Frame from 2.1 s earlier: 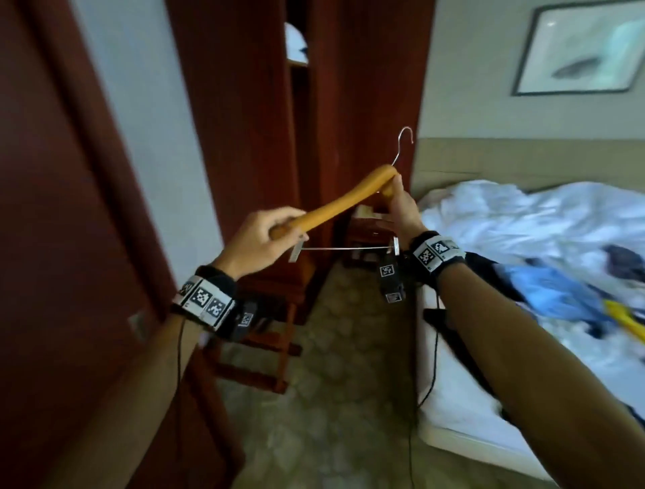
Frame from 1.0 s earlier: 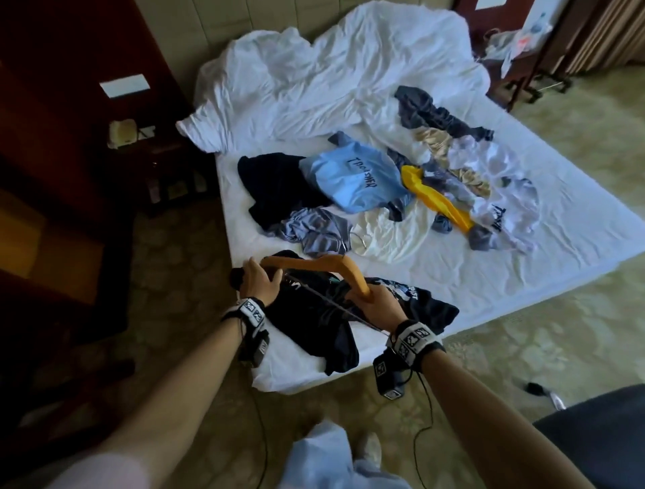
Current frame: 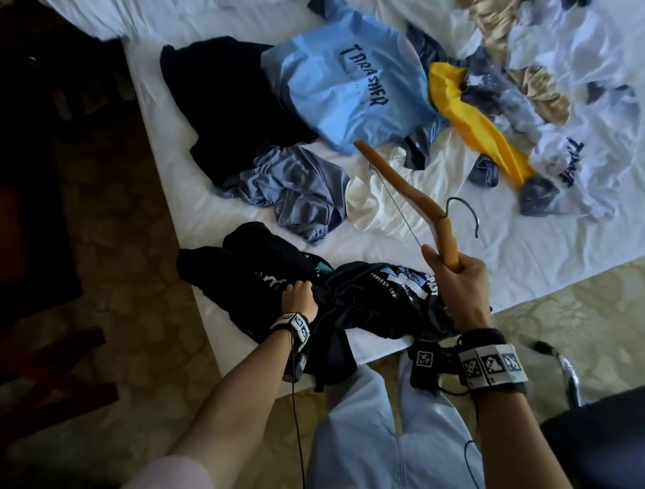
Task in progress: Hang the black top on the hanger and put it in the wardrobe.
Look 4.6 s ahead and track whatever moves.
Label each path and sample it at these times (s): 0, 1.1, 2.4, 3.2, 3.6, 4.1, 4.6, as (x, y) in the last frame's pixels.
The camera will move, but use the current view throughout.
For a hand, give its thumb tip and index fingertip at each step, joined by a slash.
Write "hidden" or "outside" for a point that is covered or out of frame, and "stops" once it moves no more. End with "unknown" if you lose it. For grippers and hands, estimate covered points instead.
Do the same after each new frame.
black top: (368, 300) hidden (538, 185) hidden (495, 206) (563, 217) (599, 182)
right hand: (425, 249)/(443, 282) outside unknown

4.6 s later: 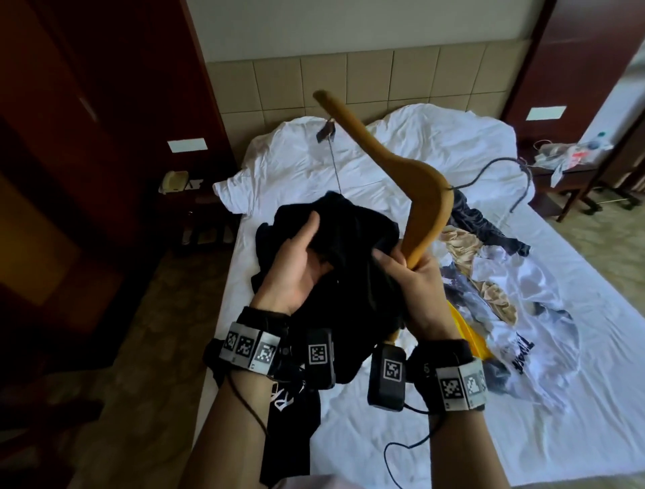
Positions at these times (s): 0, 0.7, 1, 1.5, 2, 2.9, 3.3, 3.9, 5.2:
wooden hanger with metal clips: (423, 188) (412, 177) (448, 197) (379, 205) (383, 198) (433, 197) (397, 230) (392, 266) (401, 255)
black top: (348, 277) (367, 312) (339, 262) (324, 254) (350, 308) (368, 311) (349, 333) (293, 343) (348, 283)
left hand: (318, 214)/(341, 223) (357, 263)/(352, 268) (308, 216)/(331, 218) (306, 205)/(320, 194) (278, 239)/(275, 242) (322, 241)/(321, 253) (314, 228)/(316, 243) (261, 258)/(262, 278) (305, 221)/(299, 200)
right hand: (373, 254)/(414, 271) (374, 244)/(388, 262) (394, 246)/(409, 274) (349, 257)/(382, 286) (363, 242)/(370, 257) (413, 233)/(404, 255) (391, 250)/(396, 261) (385, 267)/(396, 294) (386, 244)/(403, 272)

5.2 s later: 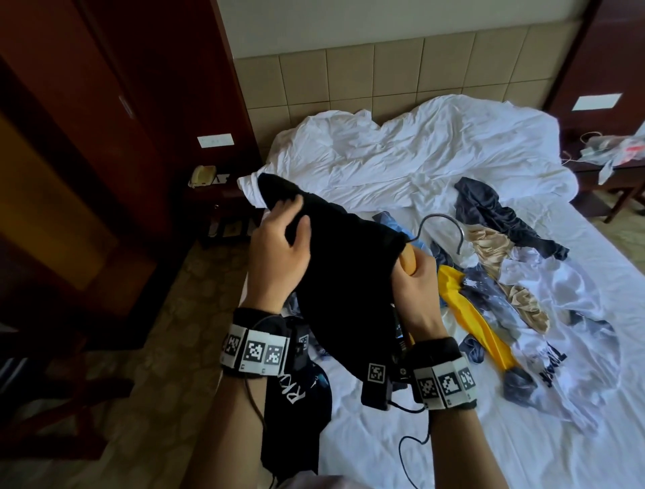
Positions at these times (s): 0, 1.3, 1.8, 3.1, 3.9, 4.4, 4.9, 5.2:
wooden hanger with metal clips: (403, 256) (350, 266) (282, 244) (218, 250) (222, 253) (234, 249) (296, 266) (293, 276)
black top: (348, 282) (340, 347) (325, 326) (308, 309) (305, 308) (305, 307) (323, 327) (337, 331)
left hand: (307, 217)/(302, 196) (357, 231)/(359, 240) (251, 215)/(271, 220) (189, 236)/(206, 234) (184, 241)/(203, 235) (199, 233)/(217, 232) (277, 235)/(292, 229) (292, 252)/(314, 251)
right hand: (387, 244)/(405, 274) (348, 279)/(360, 244) (420, 242)/(430, 239) (373, 284)/(355, 294) (379, 258)/(373, 256) (359, 257)/(355, 258) (330, 254)/(323, 264) (336, 260)/(319, 249)

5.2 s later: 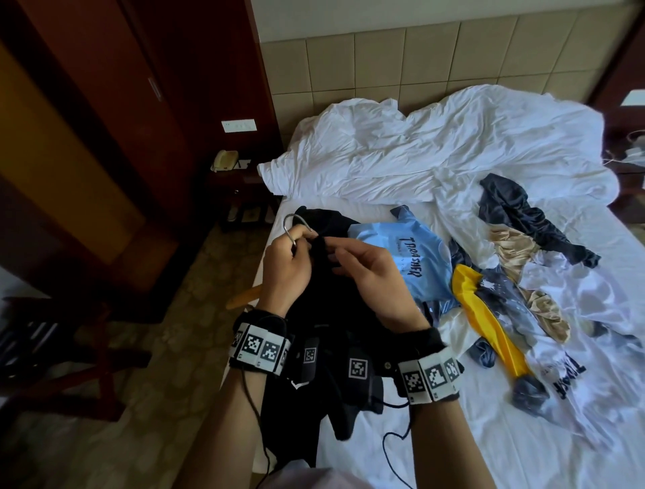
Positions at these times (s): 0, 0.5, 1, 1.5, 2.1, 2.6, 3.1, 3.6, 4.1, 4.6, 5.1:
wooden hanger with metal clips: (297, 264) (267, 261) (348, 269) (371, 237) (376, 234) (375, 228) (326, 207) (262, 184) (253, 177) (248, 176) (229, 172)
black top: (338, 323) (329, 297) (347, 320) (353, 299) (338, 285) (338, 287) (330, 285) (329, 304) (339, 294) (348, 286) (342, 276)
left hand: (298, 241)/(320, 241) (264, 232)/(282, 226) (352, 230)/(348, 219) (268, 220)/(267, 265) (234, 222)/(235, 253) (258, 201)/(271, 210) (271, 194)/(275, 235) (196, 191)/(237, 237) (187, 195)/(234, 239) (195, 207)/(243, 232) (180, 209)/(228, 228)
right hand: (341, 251)/(324, 239) (371, 284)/(376, 280) (349, 275)/(351, 258) (394, 237)/(392, 247) (407, 238)/(406, 252) (406, 235)/(402, 238) (383, 233)/(383, 245) (449, 242)/(437, 263) (465, 229)/(448, 239) (409, 230)/(405, 241) (473, 235)/(447, 254)

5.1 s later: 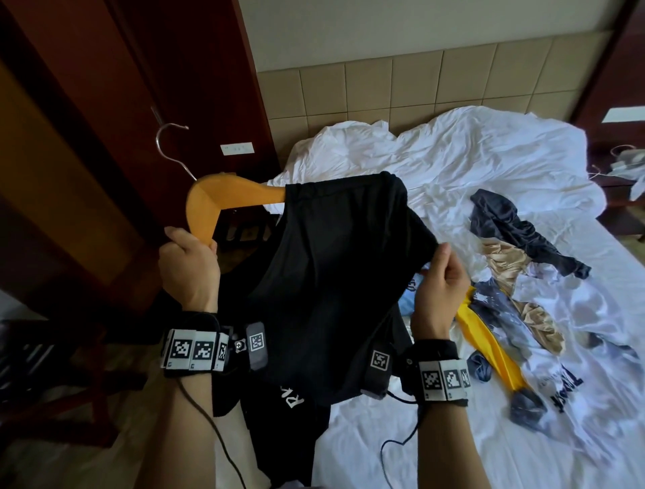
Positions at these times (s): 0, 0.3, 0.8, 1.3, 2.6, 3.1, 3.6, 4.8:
wooden hanger with metal clips: (216, 193) (248, 202) (256, 206) (333, 237) (411, 183) (337, 35) (168, 80) hidden
black top: (322, 287) (322, 304) (319, 322) (320, 320) (369, 306) (333, 234) (217, 259) hidden
left hand: (169, 227)/(215, 244) (188, 214)/(227, 249) (200, 211)/(233, 250) (283, 225)/(296, 266) (316, 212)/(310, 210) (277, 104)/(266, 114) (126, 144)/(128, 155) unknown
right hand: (446, 247)/(423, 265) (446, 243)/(415, 261) (456, 263)/(441, 289) (317, 240)/(340, 238) (403, 182)/(425, 193) (317, 31)/(350, 44) (137, 74)/(179, 80) unknown

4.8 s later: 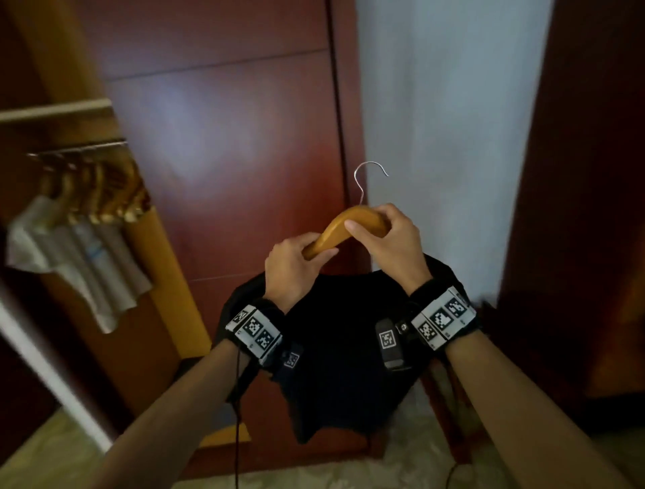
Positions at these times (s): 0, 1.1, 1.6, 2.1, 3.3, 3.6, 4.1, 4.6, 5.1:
wooden hanger with metal clips: (356, 221) (6, 200) (10, 220) (21, 228) outside (13, 199) (22, 183) (30, 182) (53, 175)
black top: (338, 348) (47, 288) (16, 292) (21, 292) outside (25, 270) (42, 254) (51, 254) (76, 253)
left hand: (335, 248)/(328, 248) outside outside (4, 245)/outside outside (8, 221)/(12, 226) (18, 209)/(22, 212) (37, 199)/(41, 198) (61, 186)/(50, 174)
right hand: (346, 224)/(362, 221) (71, 198)/(78, 206) (45, 207)/(52, 208) (50, 206)/(55, 208) (55, 181)/(60, 183) (57, 181)/(60, 185) (67, 186)/(73, 191) (53, 187)/(59, 191) (58, 195)/(66, 198)

